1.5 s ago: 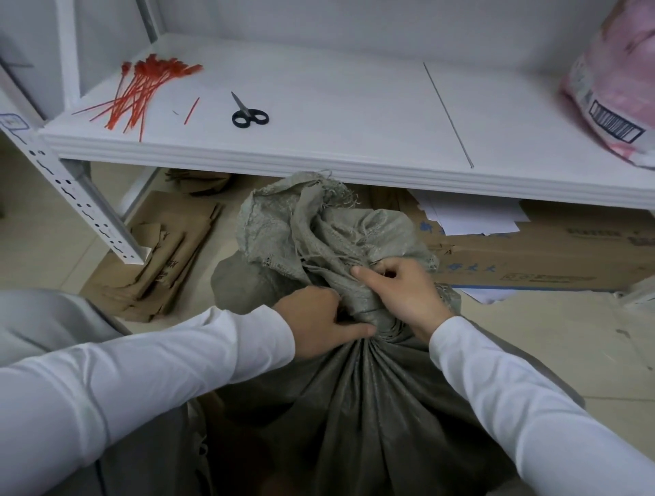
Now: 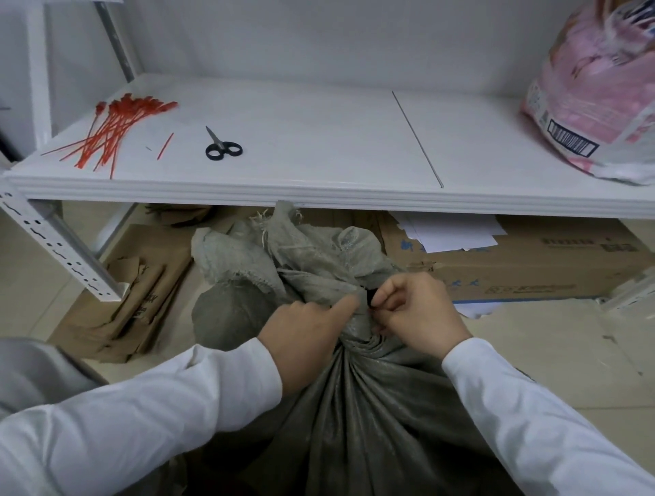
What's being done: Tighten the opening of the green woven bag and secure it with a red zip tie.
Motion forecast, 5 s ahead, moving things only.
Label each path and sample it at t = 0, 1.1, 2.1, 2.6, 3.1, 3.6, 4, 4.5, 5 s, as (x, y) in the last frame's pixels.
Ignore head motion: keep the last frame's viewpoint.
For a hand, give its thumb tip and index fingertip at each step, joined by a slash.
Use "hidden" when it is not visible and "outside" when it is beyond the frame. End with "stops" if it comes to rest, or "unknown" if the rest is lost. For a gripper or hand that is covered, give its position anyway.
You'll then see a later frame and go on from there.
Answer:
green woven bag: (343, 363) (344, 370) (345, 389) (342, 390) stops
red zip tie: hidden (365, 293) (368, 284) (353, 297) (359, 280) (344, 288) (349, 282) (347, 285) (344, 287)
left hand: (345, 320)/(357, 299) (333, 312)/(348, 311) (360, 300)/(364, 328) (351, 307)/(344, 337) (347, 297)/(351, 332) (344, 296)/(324, 327) (339, 296)/(319, 324) stops
right hand: (381, 314)/(375, 308) (359, 295)/(350, 287) (354, 288)/(363, 304) (345, 312)/(356, 308) (361, 292)/(359, 291) (347, 301)/(347, 301) (352, 295)/(352, 294) (351, 296)/(352, 298) (349, 295)/(351, 301)

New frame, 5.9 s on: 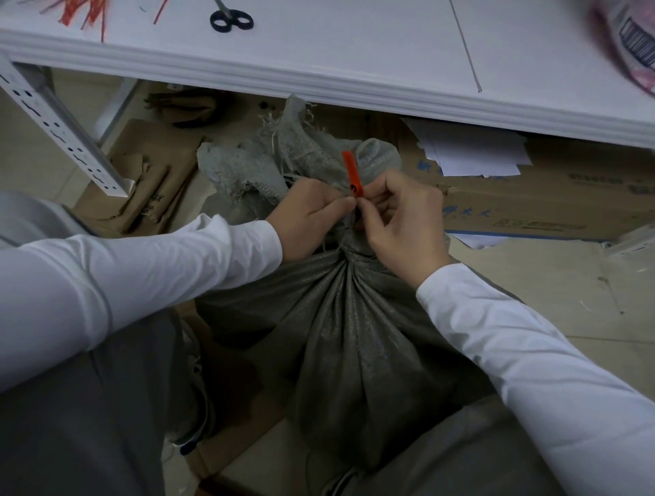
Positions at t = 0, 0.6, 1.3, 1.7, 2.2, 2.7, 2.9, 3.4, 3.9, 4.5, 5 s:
red zip tie: (356, 188) (361, 183) (378, 177) (405, 183) (380, 178) (379, 189) (387, 203) (378, 204) (373, 202) stops
left hand: (353, 194)/(330, 222) (357, 187)/(332, 219) (363, 191)/(360, 215) (385, 218)/(371, 242) (369, 209)/(367, 230) (356, 228)/(352, 247) (352, 231)/(347, 250) (364, 215)/(360, 237) (358, 213)/(356, 236) stops
right hand: (361, 198)/(363, 200) (365, 196)/(365, 197) (374, 189)/(373, 188) (401, 189)/(400, 195) (368, 188)/(376, 192) (370, 196)/(368, 199) (380, 209)/(376, 211) (372, 211)/(370, 211) (369, 210)/(366, 209) stops

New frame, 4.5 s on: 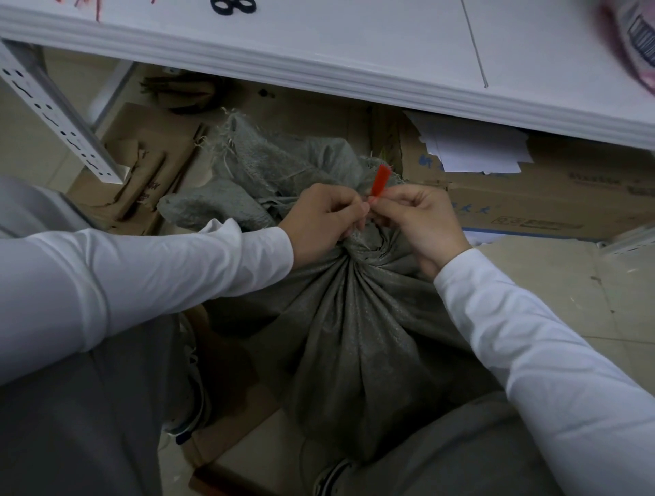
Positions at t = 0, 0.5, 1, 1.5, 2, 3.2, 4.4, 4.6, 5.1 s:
red zip tie: (375, 193) (376, 193) (374, 194) (370, 196) (373, 194) (367, 198) (383, 214) (387, 227) (378, 240)
left hand: (364, 204)/(359, 228) (360, 205)/(357, 228) (359, 206)/(356, 229) (360, 206)/(358, 231) (358, 208)/(355, 230) (358, 200)/(352, 224) (369, 187)/(369, 204) (350, 240)/(379, 209) (350, 246)/(357, 209)
right hand: (369, 204)/(367, 202) (371, 200)/(368, 201) (369, 202)/(366, 202) (366, 206)/(363, 202) (368, 203)/(366, 199) (359, 204)/(359, 202) (389, 206)/(383, 210) (394, 219)/(387, 225) (382, 234)/(379, 239)

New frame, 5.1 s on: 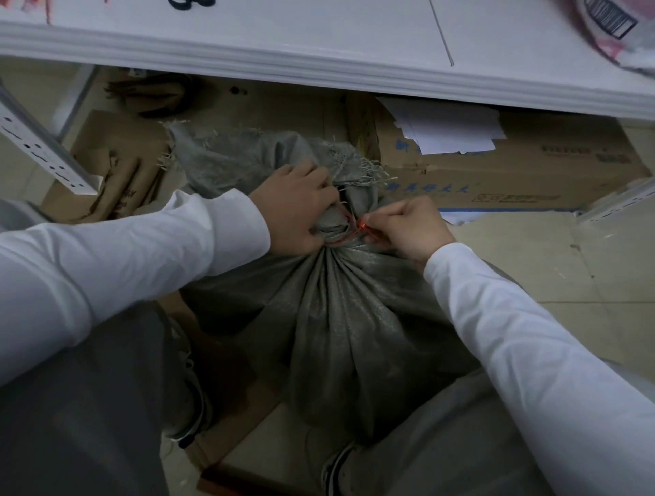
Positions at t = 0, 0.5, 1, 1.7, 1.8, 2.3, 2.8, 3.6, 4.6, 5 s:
red zip tie: (359, 226) (360, 228) (355, 238) (360, 223) (358, 224) (354, 243) (350, 247) (351, 239) (346, 230) (347, 237)
left hand: (332, 234)/(336, 197) (363, 212)/(345, 229) (370, 242)/(353, 228) (372, 231)/(357, 214) (372, 232)/(355, 220) (360, 232)/(351, 231) (357, 235)/(353, 235) (362, 232)/(350, 225) (334, 236)/(336, 197) (342, 236)/(341, 203)
right hand: (363, 219)/(360, 224) (363, 216)/(356, 222) (365, 230)/(359, 234) (373, 216)/(363, 218) (370, 219)/(361, 221) (359, 224)/(358, 228) (361, 226)/(359, 236) (360, 223)/(354, 222) (382, 209)/(381, 219) (359, 225)/(357, 222)

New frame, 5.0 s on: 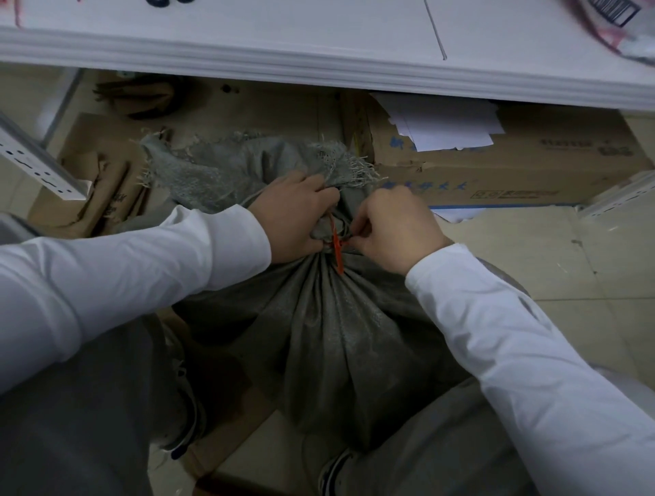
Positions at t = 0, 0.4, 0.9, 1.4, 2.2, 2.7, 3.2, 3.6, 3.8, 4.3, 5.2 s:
red zip tie: (337, 242) (335, 244) (340, 245) (349, 245) (343, 253) (345, 254) (345, 253) (331, 256) (330, 256) (334, 239) (334, 252)
left hand: (331, 242)/(330, 207) (330, 241)/(328, 205) (336, 235)/(335, 200) (315, 220)/(321, 195) (343, 211)/(315, 222) (358, 219)/(342, 219) (351, 254)/(346, 241) (342, 260)/(334, 246) (350, 247)/(340, 241) (348, 234)/(348, 226) (321, 233)/(352, 224)
right hand: (348, 230)/(347, 227) (334, 240)/(344, 220) (328, 249)/(334, 226) (344, 245)/(353, 225) (349, 238)/(375, 243) (360, 227)/(369, 239) (353, 244)/(373, 254) (342, 245)/(354, 253) (343, 235)/(361, 238) (352, 212)/(372, 230) (351, 249)/(358, 257)

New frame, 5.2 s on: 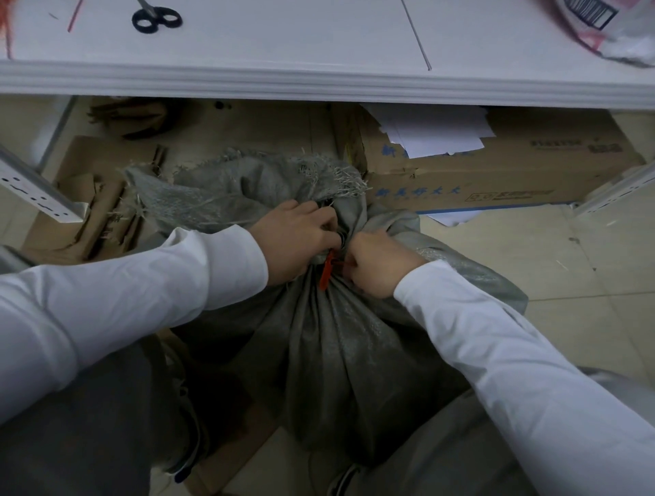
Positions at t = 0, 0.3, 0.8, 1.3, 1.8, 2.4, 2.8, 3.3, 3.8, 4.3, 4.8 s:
red zip tie: (330, 264) (330, 262) (337, 259) (341, 251) (335, 261) (328, 252) (325, 249) stops
left hand: (316, 246)/(346, 236) (321, 252)/(339, 222) (311, 241)/(330, 219) (316, 244)/(334, 222) (331, 261)/(348, 241) (328, 243)/(339, 232) (337, 235)/(340, 229) (340, 233)/(337, 224) (330, 234)/(338, 221) (334, 240)/(335, 230) (325, 239)/(338, 233)
right hand: (347, 261)/(354, 268) (322, 257)/(348, 258) (327, 258)/(357, 257) (352, 249)/(361, 255) (350, 259)/(361, 268) (331, 236)/(344, 254) (334, 219)/(343, 240) (330, 215)/(347, 236) (345, 220)/(349, 243) (348, 201)/(355, 231) (325, 244)/(354, 245)

